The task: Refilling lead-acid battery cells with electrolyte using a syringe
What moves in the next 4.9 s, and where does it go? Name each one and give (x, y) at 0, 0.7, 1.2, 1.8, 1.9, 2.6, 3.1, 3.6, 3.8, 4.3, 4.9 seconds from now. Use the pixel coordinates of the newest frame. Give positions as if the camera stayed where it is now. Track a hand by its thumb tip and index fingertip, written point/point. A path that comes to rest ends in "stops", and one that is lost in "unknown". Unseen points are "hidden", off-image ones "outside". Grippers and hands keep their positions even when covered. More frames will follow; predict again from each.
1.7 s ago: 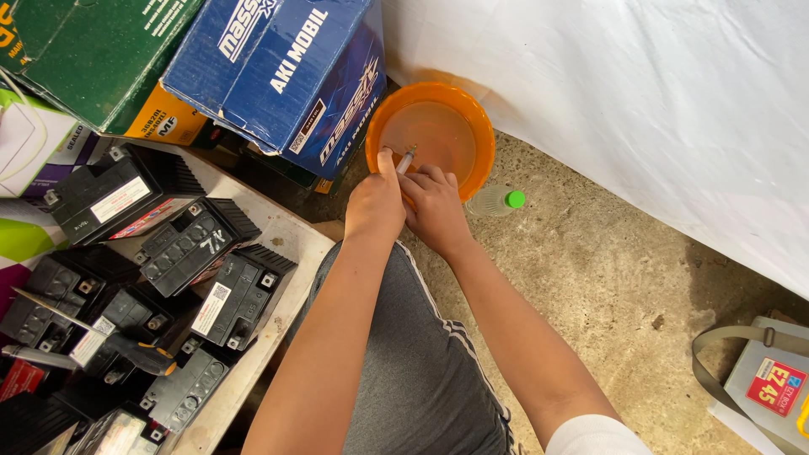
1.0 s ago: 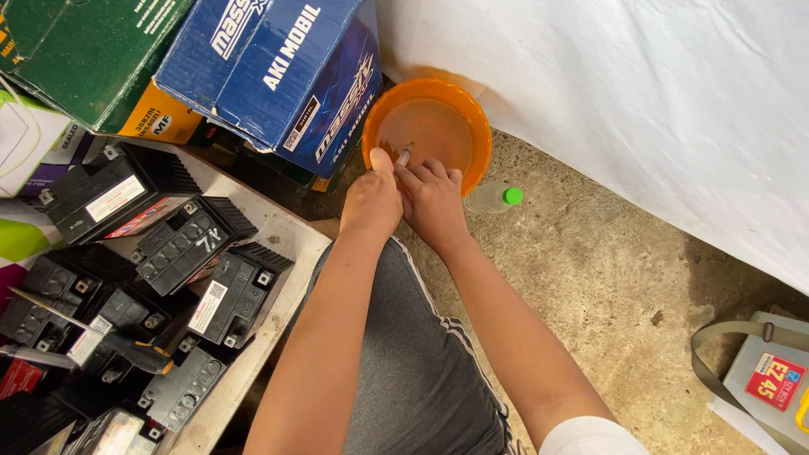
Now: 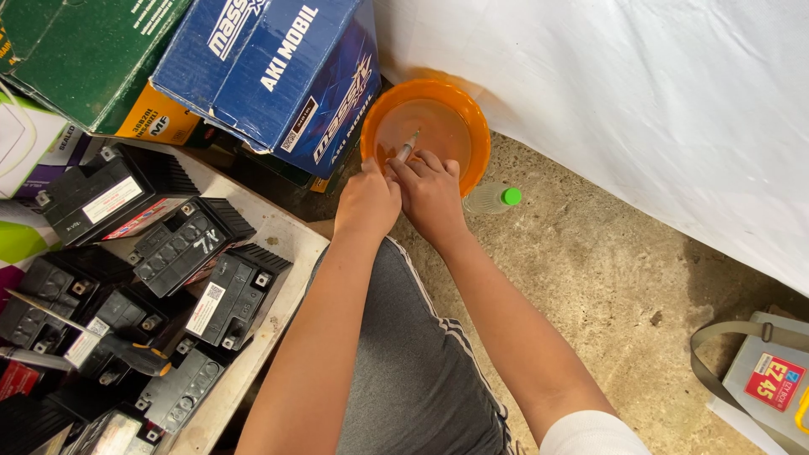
left hand: (387, 180)/(372, 169) (388, 182)/(376, 197) (388, 181)/(376, 197) (386, 182)/(374, 200) (385, 185)/(375, 204) (382, 187)/(372, 208) stops

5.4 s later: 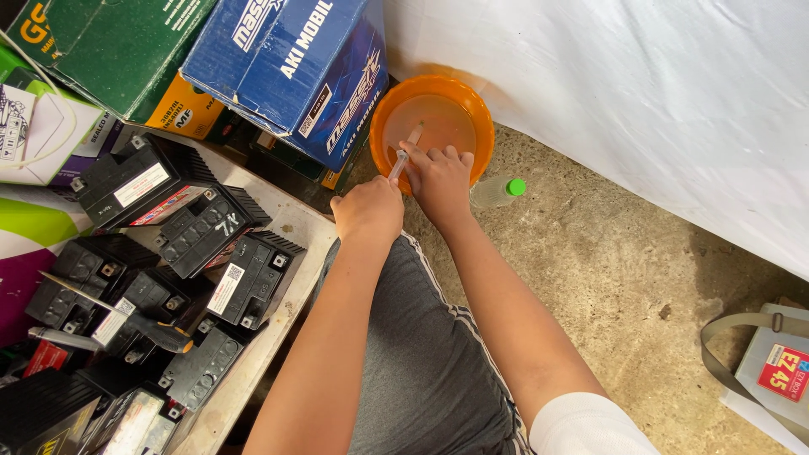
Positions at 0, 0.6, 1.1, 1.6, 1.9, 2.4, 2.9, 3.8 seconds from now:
clear plastic syringe with needle: (407, 150) (407, 148) (402, 157) (329, 278) (174, 398) outside outside outside
left hand: (392, 178)/(383, 197) (390, 178)/(383, 197) (389, 205)/(361, 180) (277, 332)/(230, 298) (169, 452)/(135, 431) outside outside outside
right hand: (407, 167)/(404, 146) (407, 166)/(404, 147) (404, 167)/(399, 148) (315, 299)/(299, 266) outside/(158, 328) outside outside outside

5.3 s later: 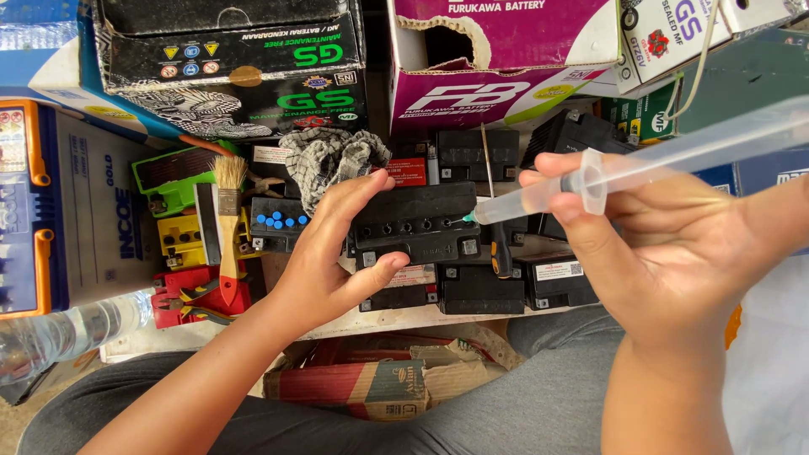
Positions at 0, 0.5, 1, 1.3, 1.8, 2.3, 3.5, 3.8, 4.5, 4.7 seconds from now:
clear plastic syringe with needle: (600, 181) (572, 190) (572, 202) (572, 204) (568, 209) (580, 208) (571, 204) (572, 200) (594, 219) (591, 216)
right hand: (569, 184)/(675, 158) (531, 196)/(750, 152) (546, 209)/(757, 183) (554, 202)/(742, 176) (550, 211)/(733, 189) (559, 206)/(757, 193) (555, 204)/(738, 186) (552, 204)/(739, 176) (556, 252)/(537, 225) (568, 229)/(582, 219)

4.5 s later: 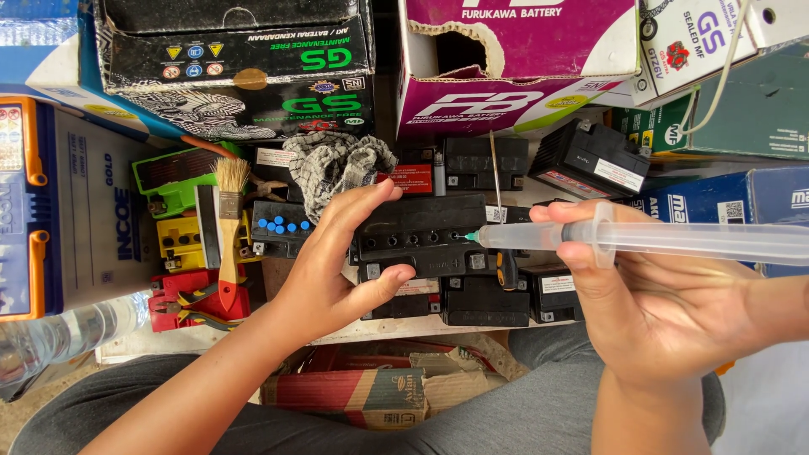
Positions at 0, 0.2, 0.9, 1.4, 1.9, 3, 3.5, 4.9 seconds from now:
clear plastic syringe with needle: (607, 235) (606, 235) (604, 233) (601, 230) (607, 235) (613, 234) (625, 227) (612, 232)
right hand: (567, 269)/(546, 239) (582, 247)/(596, 237) (590, 225)/(805, 243) (575, 230)/(808, 230) (597, 231)/(794, 243) (599, 229)/outside (601, 218)/outside (592, 230)/(802, 218)

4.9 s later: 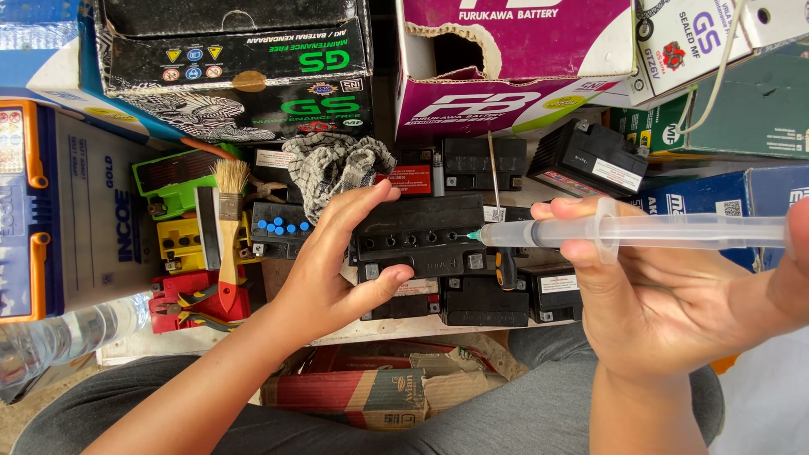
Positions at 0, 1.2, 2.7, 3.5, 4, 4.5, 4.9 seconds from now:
clear plastic syringe with needle: (608, 231) (602, 226) (606, 231) (624, 237) (624, 244) (617, 241) (610, 239)
right hand: (589, 229)/(794, 217) (582, 230)/(777, 193) (590, 235)/(741, 201) (613, 239)/(786, 215) (612, 248)/(787, 235) (607, 244)/(761, 231) (606, 245)/(746, 226)

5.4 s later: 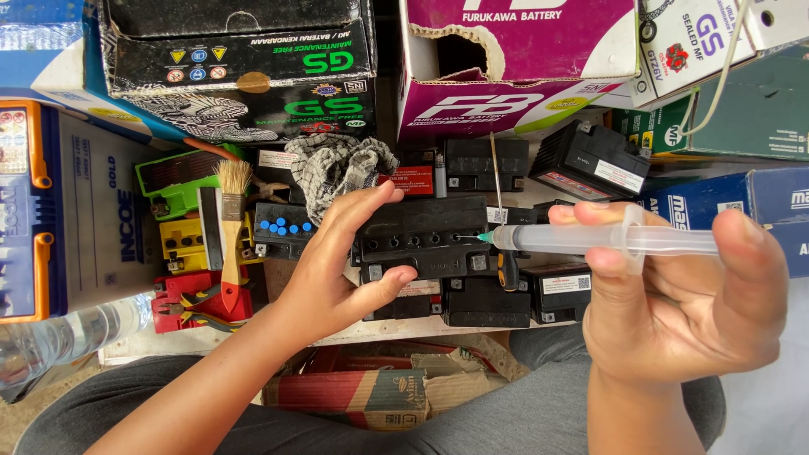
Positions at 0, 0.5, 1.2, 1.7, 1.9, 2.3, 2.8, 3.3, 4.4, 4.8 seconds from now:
clear plastic syringe with needle: (607, 239) (601, 238) (589, 238) (581, 235) (578, 236) (572, 234) (577, 226) (667, 283) outside (796, 394)
left hand: (408, 273)/(389, 192) (408, 273)/(388, 191) (408, 273)/(389, 191) (409, 273)/(390, 191) (408, 273)/(390, 190) (409, 272)/(388, 188) (411, 278)/(383, 192) (412, 286)/(377, 185) outside (756, 392)/(762, 359)
right hand: (609, 243)/(728, 221) (611, 243)/(714, 221) (611, 245)/(693, 219) (607, 242)/(672, 216) (608, 242)/(665, 217) (603, 236)/(652, 212) (606, 231)/(657, 203) (695, 296)/outside (777, 425)/outside (756, 397)/outside

